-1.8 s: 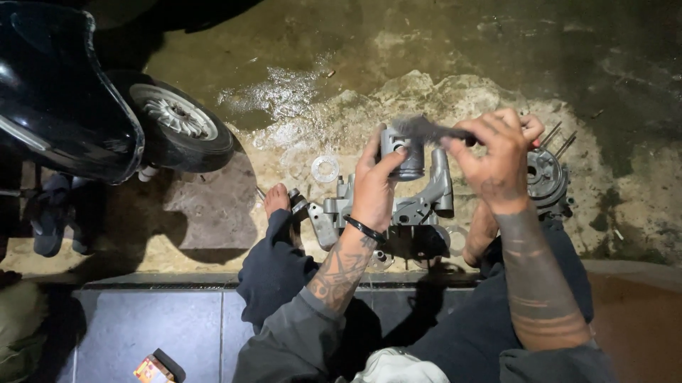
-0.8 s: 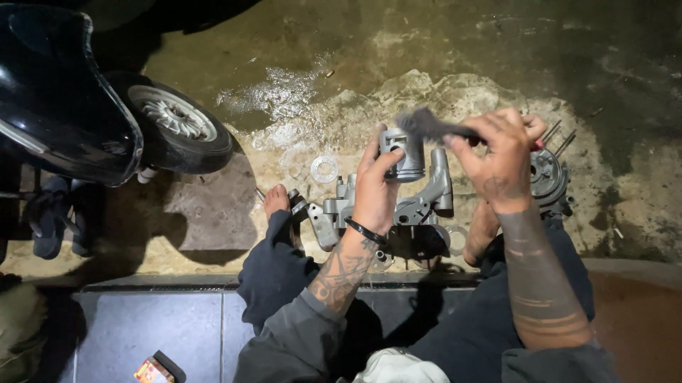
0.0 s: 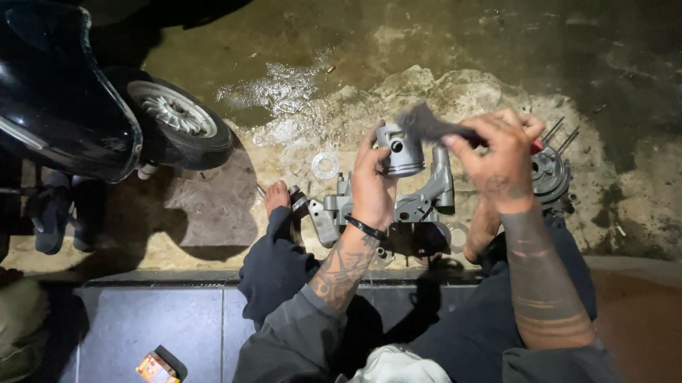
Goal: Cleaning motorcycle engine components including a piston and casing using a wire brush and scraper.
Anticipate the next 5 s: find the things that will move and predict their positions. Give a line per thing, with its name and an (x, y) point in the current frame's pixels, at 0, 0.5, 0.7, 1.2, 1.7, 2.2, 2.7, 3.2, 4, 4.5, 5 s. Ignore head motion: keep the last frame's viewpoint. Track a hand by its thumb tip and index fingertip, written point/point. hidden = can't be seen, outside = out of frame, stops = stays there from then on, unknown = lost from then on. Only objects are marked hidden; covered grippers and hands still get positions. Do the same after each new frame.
wire brush with red handle: (471, 134) (455, 149) (467, 136) (450, 148) (467, 134) (448, 149) (471, 137) (467, 141) (480, 130) (476, 129) (466, 139)
left hand: (384, 152)/(381, 122) (380, 152)/(375, 128) (381, 150)/(373, 127) (381, 150)/(371, 126) (383, 146)/(375, 123) (372, 141)/(380, 134) (377, 149)/(373, 117) (396, 146)/(376, 114) (412, 146)/(383, 116) (418, 151)/(387, 119) (416, 151)/(385, 120)
right hand: (448, 135)/(456, 131) (434, 151)/(442, 145) (445, 140)/(455, 134) (428, 155)/(438, 145) (440, 134)/(453, 131) (429, 156)/(437, 147) (445, 141)/(456, 133) (444, 149)/(456, 142) (456, 133)/(468, 129) (453, 129)/(462, 125) (444, 142)/(452, 136)

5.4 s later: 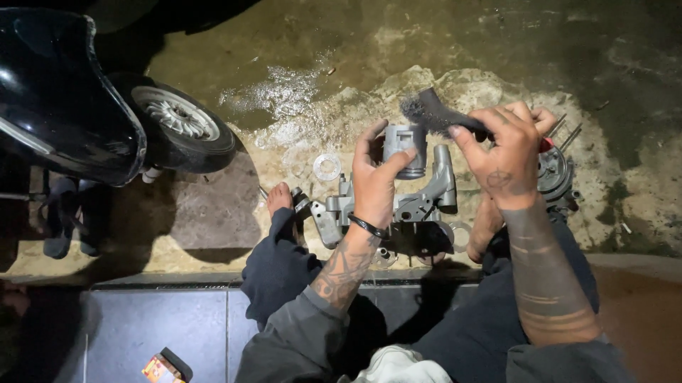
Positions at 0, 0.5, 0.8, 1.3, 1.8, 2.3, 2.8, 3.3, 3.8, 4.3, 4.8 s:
silver metal piston: (405, 151) (402, 149) (391, 136) (391, 119) (384, 123) (379, 121) (398, 132) (385, 133) (382, 142) (390, 145) (389, 151)
wire brush with red handle: (475, 126) (466, 133) (512, 99) (500, 122) (460, 149) (471, 164) (448, 202) (444, 169) (429, 179) (434, 172) (432, 185)
left hand: (414, 151)/(384, 120) (414, 149)/(386, 118) (371, 143)/(378, 115) (374, 131)/(369, 95) (373, 133)/(361, 95) (368, 130)/(356, 91) (380, 128)/(380, 96) (373, 125)/(373, 95) (364, 130)/(378, 109) (373, 128)/(388, 116) (370, 131)/(383, 124)
right hand: (451, 126)/(460, 122) (447, 136)/(456, 129) (503, 108)/(515, 100) (507, 142)/(491, 111) (458, 153)/(451, 134) (457, 195)/(465, 178) (433, 256)/(453, 211) (438, 220)/(458, 175) (422, 232)/(440, 189) (421, 224)/(447, 181) (423, 229)/(442, 186)

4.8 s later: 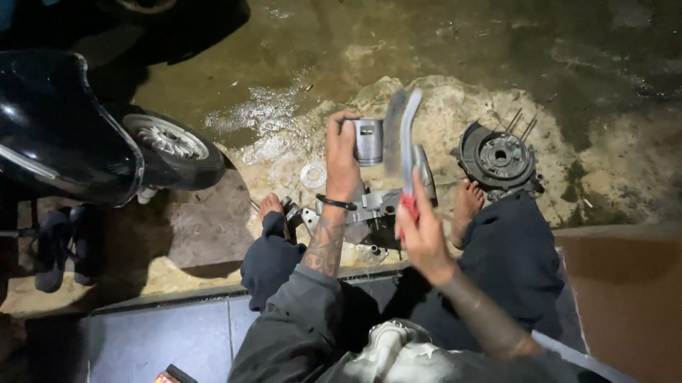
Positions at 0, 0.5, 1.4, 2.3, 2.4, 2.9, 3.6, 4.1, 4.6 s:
silver metal piston: (367, 141) (367, 147) (382, 148) (393, 153) (385, 151) (382, 148) stops
wire brush with red handle: (407, 168) (406, 178) (424, 158) (443, 140) (431, 152) (427, 152) (418, 179) (427, 166) (428, 160)
left hand: (348, 124)/(358, 120) (348, 127)/(359, 123) (369, 129)/(376, 121) (379, 135)/(387, 130) (369, 133)/(378, 128) (368, 132)/(373, 128) (363, 130)/(368, 125) (372, 129)/(376, 124) (370, 127)/(374, 122)
right hand: (405, 208)/(416, 169) (403, 219)/(416, 184) (416, 202)/(436, 165) (428, 184)/(455, 145) (423, 194)/(444, 153) (417, 196)/(439, 157) (408, 222)/(426, 186) (416, 209)/(437, 174) (416, 203)/(441, 167)

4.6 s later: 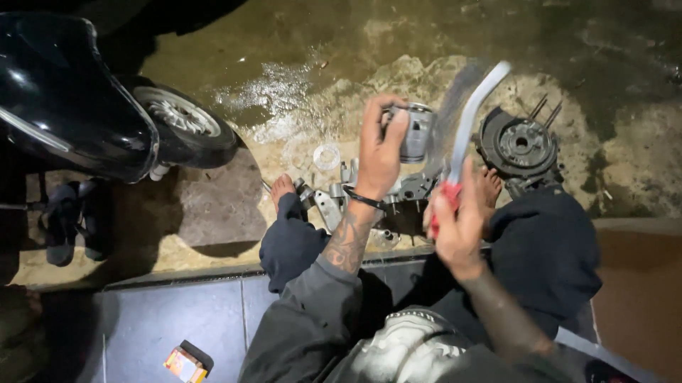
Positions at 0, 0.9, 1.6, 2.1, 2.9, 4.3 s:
silver metal piston: (415, 133) (409, 130) (420, 131) (420, 123) (389, 117) (377, 129)
wire brush with red handle: (459, 151) (455, 169) (465, 165) (460, 168) (500, 57) (447, 112)
left hand: (403, 112)/(407, 106) (393, 110)/(400, 103) (406, 112)/(414, 103) (405, 103)/(411, 96) (363, 106)/(382, 80) (359, 110)/(368, 90)
right hand: (442, 196)/(472, 160) (438, 218)/(464, 177) (450, 211)/(478, 170) (445, 216)/(466, 178) (485, 95)/(497, 71) (439, 118)/(454, 106)

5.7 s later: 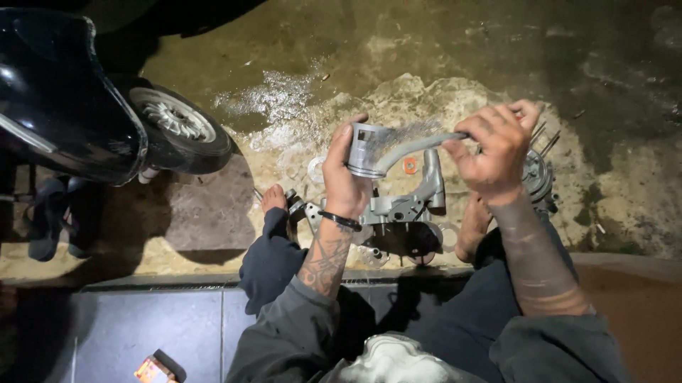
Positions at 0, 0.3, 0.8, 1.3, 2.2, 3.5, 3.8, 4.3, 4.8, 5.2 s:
wire brush with red handle: (448, 138) (447, 140) (430, 158) (435, 152) (430, 166) (444, 144) (427, 160) (447, 148) (413, 181) (415, 173)
left hand: (347, 130)/(362, 113) (345, 128)/(364, 121) (342, 128)/(361, 128) (346, 129)/(364, 131) (348, 127)/(373, 134) (339, 122)/(369, 135) (353, 126)/(383, 141) (344, 125)/(380, 137) (341, 129)/(374, 139) (328, 138)/(350, 136)
right hand: (436, 146)/(457, 133) (436, 148)/(455, 136) (419, 164)/(439, 150) (422, 156)/(443, 146) (416, 176)/(437, 156) (434, 151)/(451, 141) (418, 169)/(436, 155) (431, 149)/(452, 144) (397, 190)/(420, 173) (402, 181)/(424, 165)

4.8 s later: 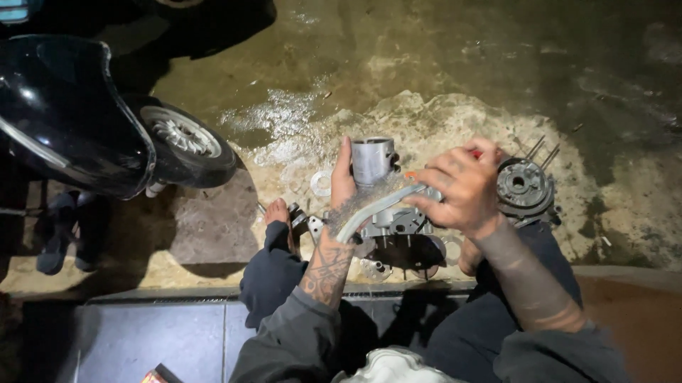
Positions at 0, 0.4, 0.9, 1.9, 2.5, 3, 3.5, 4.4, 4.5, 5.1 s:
wire brush with red handle: (413, 189) (416, 182) (440, 161) (445, 152) (431, 177) (437, 151) (464, 131) (453, 156) (436, 175) (462, 131)
left hand: (343, 140)/(375, 149) (330, 148)/(352, 146) (344, 143)/(371, 140) (350, 138)/(382, 149) (348, 147)/(367, 143) (347, 137)/(383, 144) (344, 141)/(379, 151) (347, 142)/(376, 149) (351, 146)/(374, 152) (345, 149)/(376, 149)
right hand: (398, 198)/(421, 181) (403, 190)/(425, 174) (436, 162)/(451, 153) (428, 154)/(448, 147) (415, 187)/(433, 170) (424, 160)/(443, 151) (456, 131)/(473, 131) (438, 162)/(455, 154) (422, 182)/(439, 167) (451, 134)/(467, 132)

